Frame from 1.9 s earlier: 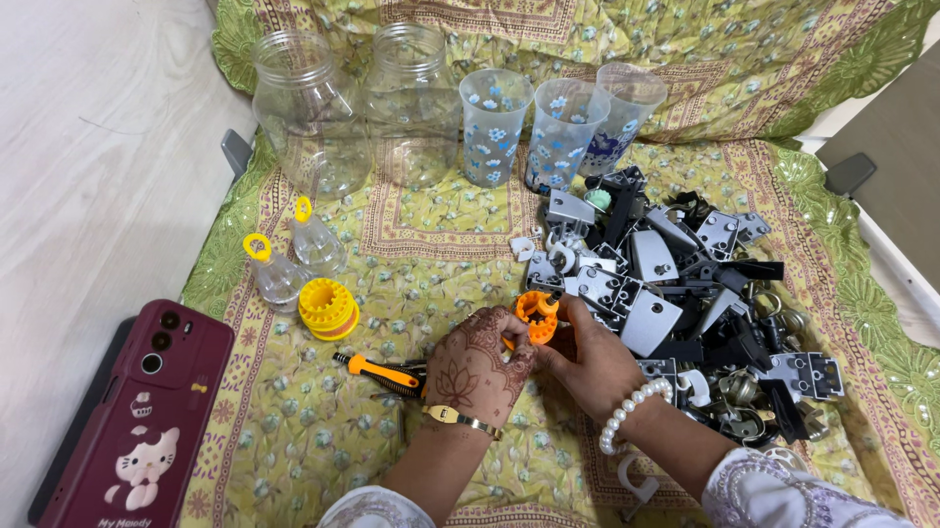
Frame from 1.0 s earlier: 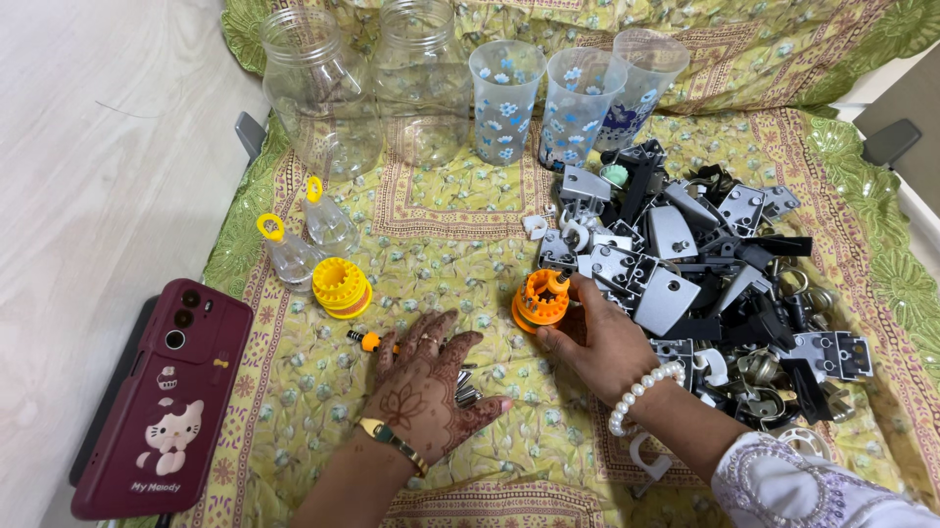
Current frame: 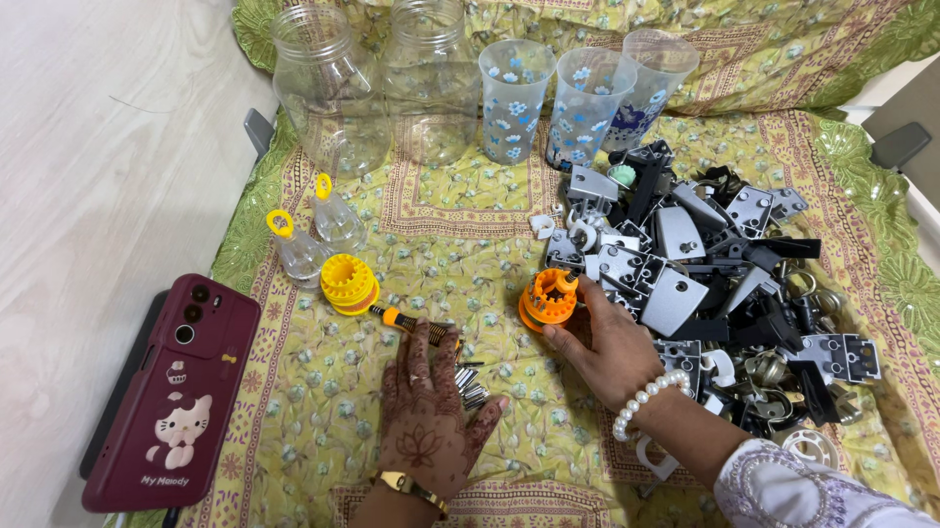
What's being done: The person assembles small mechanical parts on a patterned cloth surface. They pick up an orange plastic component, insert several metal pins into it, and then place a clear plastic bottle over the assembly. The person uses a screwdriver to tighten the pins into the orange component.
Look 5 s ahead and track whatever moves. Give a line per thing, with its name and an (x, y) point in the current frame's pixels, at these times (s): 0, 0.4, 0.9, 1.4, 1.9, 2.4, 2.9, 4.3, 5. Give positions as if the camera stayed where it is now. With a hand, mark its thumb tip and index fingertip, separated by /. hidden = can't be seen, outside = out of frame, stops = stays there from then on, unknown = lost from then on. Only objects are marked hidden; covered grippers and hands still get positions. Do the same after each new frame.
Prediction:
orange and black screwdriver: (413, 324) (446, 291) (471, 266) (474, 277) (481, 251) stops
left hand: (502, 398)/(444, 327) (515, 364)/(488, 308) (522, 354)/(497, 289) (495, 357)/(486, 317) (478, 320)/(489, 325) (492, 344)/(505, 328) (544, 296)/(562, 280) (535, 291)/(527, 260) (531, 306)/(537, 262)

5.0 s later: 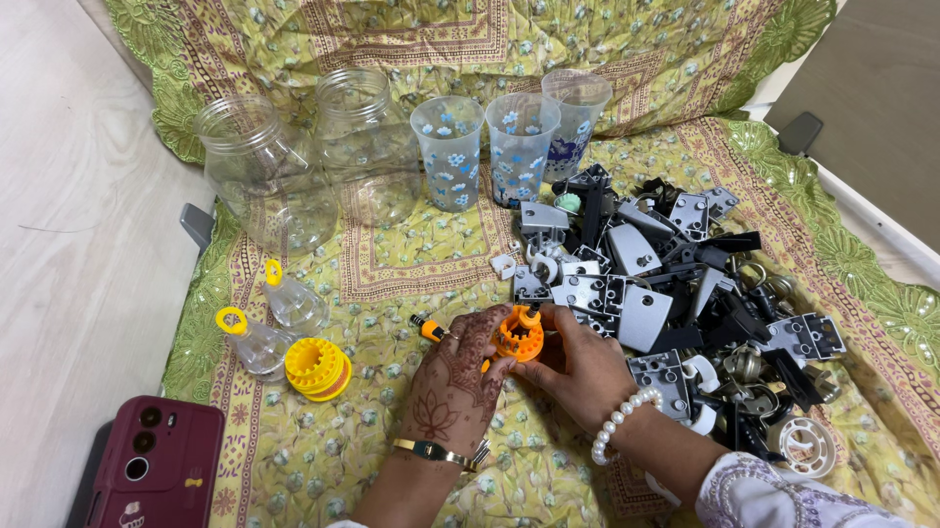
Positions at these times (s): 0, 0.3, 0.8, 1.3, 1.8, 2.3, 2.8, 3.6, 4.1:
left hand: (505, 360)/(502, 314) (485, 403)/(469, 377) (470, 420)/(471, 401) (476, 365)/(490, 387) (496, 360)/(494, 328) (499, 363)/(491, 314) (494, 358)/(496, 316) (486, 438)/(463, 406) (485, 459)/(471, 440)
right hand: (518, 368)/(546, 313) (520, 369)/(536, 299) (517, 345)/(522, 309) (520, 359)/(513, 296) (509, 362)/(520, 301) (512, 361)/(515, 300) (513, 367)/(515, 296) (514, 367)/(525, 306) (506, 373)/(524, 310)

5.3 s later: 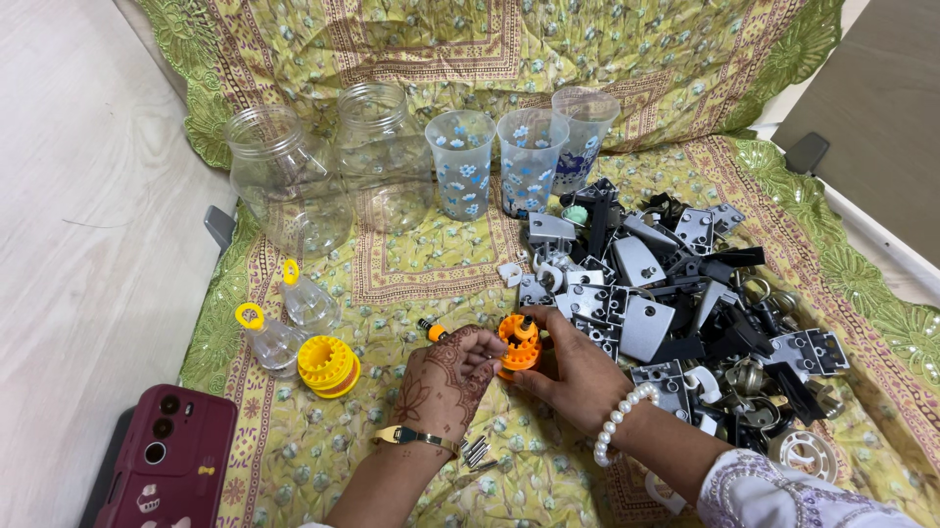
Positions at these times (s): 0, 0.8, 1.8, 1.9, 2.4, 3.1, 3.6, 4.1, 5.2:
left hand: (496, 367)/(500, 349) (494, 359)/(500, 325) (502, 356)/(517, 334) (504, 355)/(513, 333) (505, 355)/(510, 337) (499, 363)/(502, 352) (510, 363)/(514, 343) (505, 470)/(481, 413) (499, 374)/(495, 362)

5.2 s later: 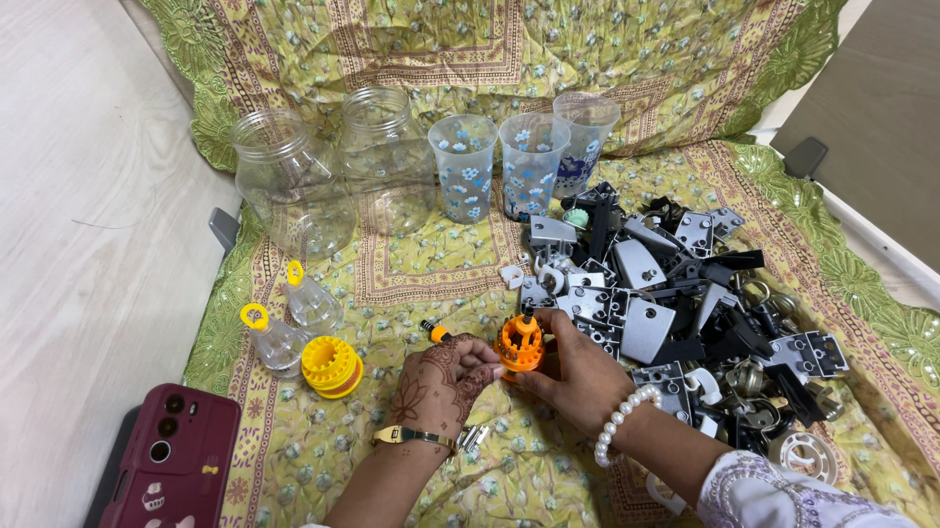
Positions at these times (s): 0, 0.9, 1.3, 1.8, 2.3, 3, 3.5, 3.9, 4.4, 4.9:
left hand: (500, 372)/(496, 360) (507, 355)/(502, 326) (506, 359)/(510, 341) (510, 355)/(508, 344) (511, 361)/(505, 337) (474, 440)/(476, 433) (485, 407)/(495, 410) (482, 383)/(496, 391) (508, 367)/(504, 345) (503, 360)/(511, 341)

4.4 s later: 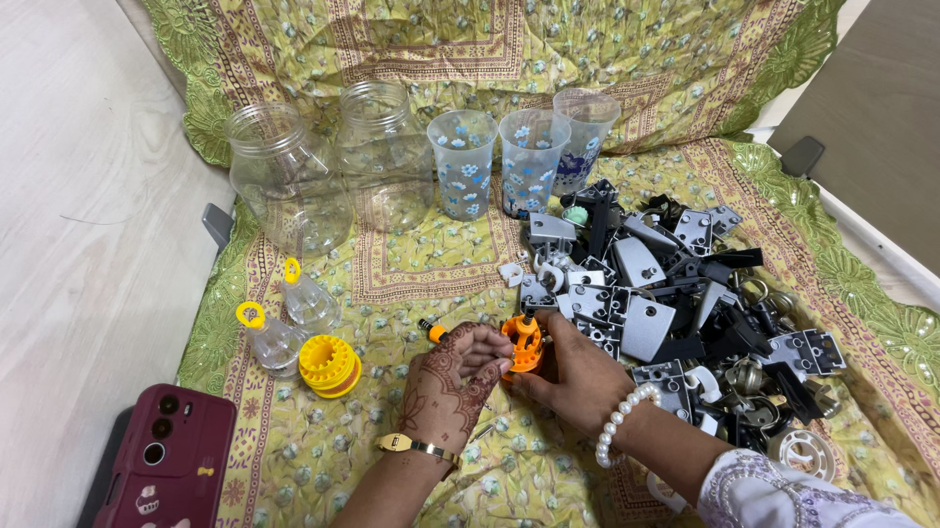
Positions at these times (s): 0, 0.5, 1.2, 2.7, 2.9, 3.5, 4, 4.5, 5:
left hand: (507, 366)/(504, 344) (503, 359)/(510, 340) (515, 358)/(533, 345) (482, 427)/(486, 414) (488, 415)/(487, 391) (495, 370)/(506, 370) (506, 378)/(507, 371) (505, 365)/(514, 342) (512, 366)/(516, 347)

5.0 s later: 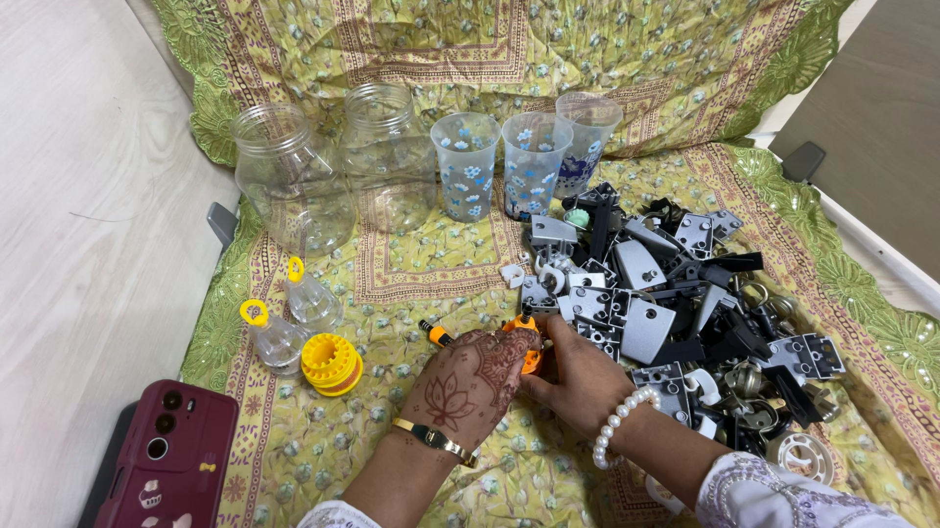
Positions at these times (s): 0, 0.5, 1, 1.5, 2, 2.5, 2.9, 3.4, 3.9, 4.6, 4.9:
left hand: (513, 365)/(518, 346) (517, 365)/(520, 337) (487, 429)/(469, 391) (480, 401)/(472, 385) (470, 412)/(468, 401) (485, 421)/(479, 403) (487, 400)/(493, 369) (509, 378)/(506, 370) (507, 361)/(510, 353) (502, 366)/(505, 359) (497, 367)/(515, 350)

